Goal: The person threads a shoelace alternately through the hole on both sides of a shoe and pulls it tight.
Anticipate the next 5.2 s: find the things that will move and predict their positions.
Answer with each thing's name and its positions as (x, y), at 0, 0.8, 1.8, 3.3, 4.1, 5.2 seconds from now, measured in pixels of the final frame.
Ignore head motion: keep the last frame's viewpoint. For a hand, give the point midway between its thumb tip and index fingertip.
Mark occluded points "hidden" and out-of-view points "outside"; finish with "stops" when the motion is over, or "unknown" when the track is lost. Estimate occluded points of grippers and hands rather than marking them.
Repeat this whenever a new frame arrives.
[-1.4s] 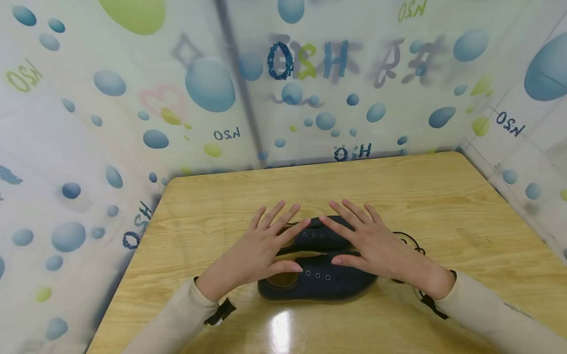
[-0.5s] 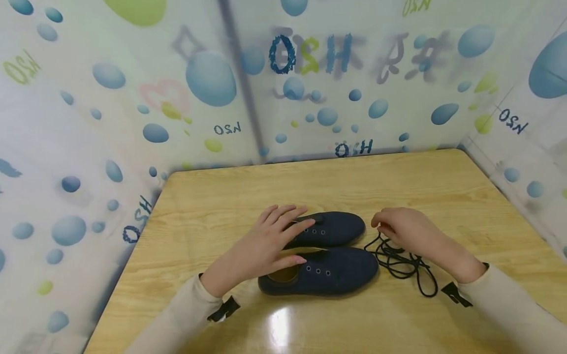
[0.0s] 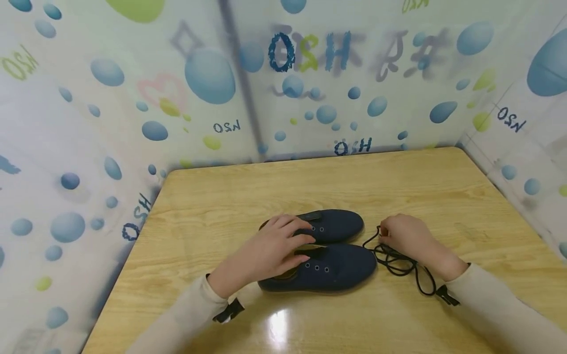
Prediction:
black shoelace: (397, 262) (394, 263) hidden (410, 258) (399, 250) (404, 252)
left hand: (308, 251) (310, 260) (312, 255) (319, 280) (321, 275) (331, 273)
right hand: (378, 240) (375, 240) (352, 222) (334, 262) (323, 265) (322, 265)

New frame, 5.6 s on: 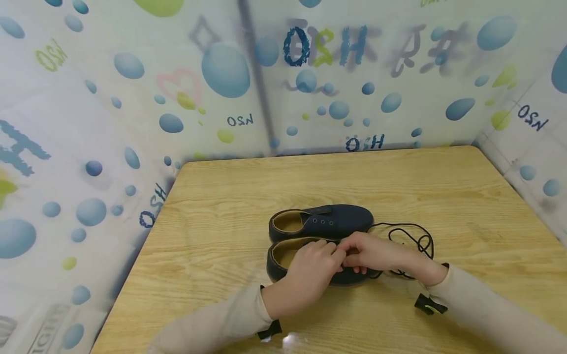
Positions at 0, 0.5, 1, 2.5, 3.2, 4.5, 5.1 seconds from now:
black shoelace: (412, 241) (412, 241) (419, 242) (395, 256) (415, 241) stops
left hand: (337, 263) (334, 263) (334, 267) (330, 255) (322, 238) (322, 235) (310, 190)
right hand: (335, 265) (335, 252) (332, 215) (335, 166) (325, 224) (325, 241) (337, 247)

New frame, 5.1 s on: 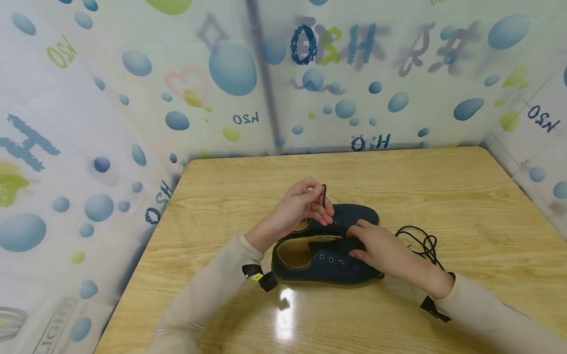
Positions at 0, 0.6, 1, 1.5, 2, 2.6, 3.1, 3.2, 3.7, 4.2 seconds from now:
left hand: (317, 189) (252, 143) (318, 224) (329, 242) (324, 256) (328, 256) (334, 254) (334, 251) (322, 254) (319, 261)
right hand: (343, 246) (343, 247) (340, 246) (329, 258) stops

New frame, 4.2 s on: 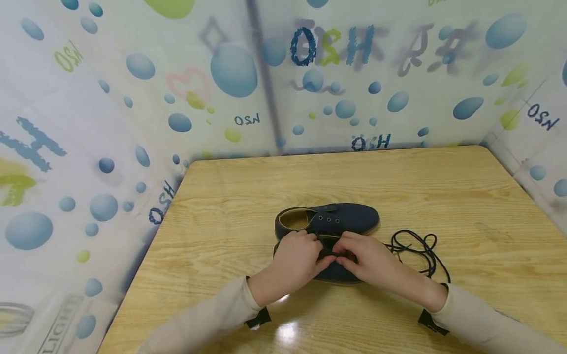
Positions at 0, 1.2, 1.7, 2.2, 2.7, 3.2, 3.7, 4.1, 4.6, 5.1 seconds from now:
left hand: (320, 259) (327, 262) (331, 261) (306, 242) (302, 225) (290, 234) (288, 223) (305, 245) (307, 257) (308, 258)
right hand: (329, 259) (333, 263) (335, 264) (335, 262) (334, 262) (334, 261) (334, 261) (334, 262) (334, 261) (346, 260)

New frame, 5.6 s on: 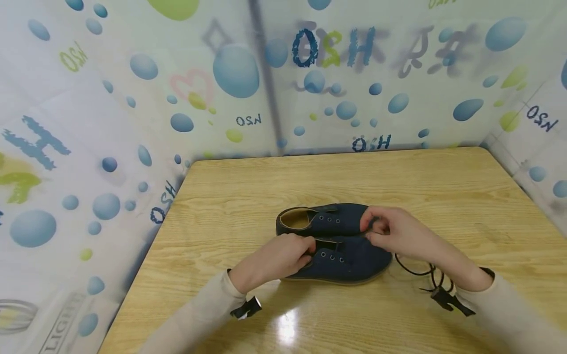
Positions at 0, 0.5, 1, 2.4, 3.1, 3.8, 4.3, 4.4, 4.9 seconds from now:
black shoelace: (415, 267) (403, 258) (396, 257) (357, 251) (361, 243) (352, 239) (354, 241) (355, 241) (398, 270)
left hand: (307, 258) (308, 258) (320, 247) (322, 227) (317, 243) (321, 242) (327, 244) (328, 247) (299, 243)
right hand: (360, 235) (366, 195) (346, 203) (325, 241) (327, 230) (326, 233) (328, 235) (328, 233) (337, 226)

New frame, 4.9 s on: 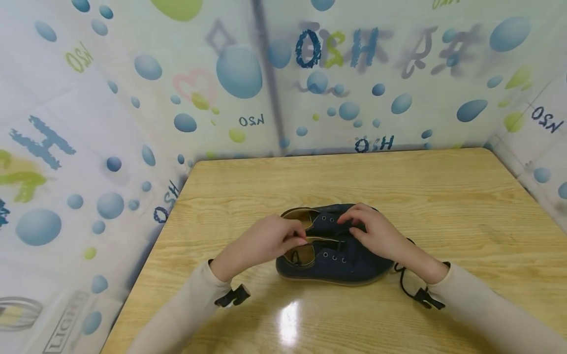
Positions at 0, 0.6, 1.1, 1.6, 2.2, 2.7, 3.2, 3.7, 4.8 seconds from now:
black shoelace: (401, 271) (401, 273) (402, 274) (403, 277) (405, 275) (408, 242) (408, 243) (410, 249) (410, 250)
left hand: (302, 243) (293, 256) (288, 242) (296, 240) (298, 251) (310, 235) (308, 228) (306, 222) (307, 245)
right hand: (340, 226) (346, 224) (339, 239) (336, 242) (336, 242) (334, 239) (334, 240) (330, 240) (319, 236)

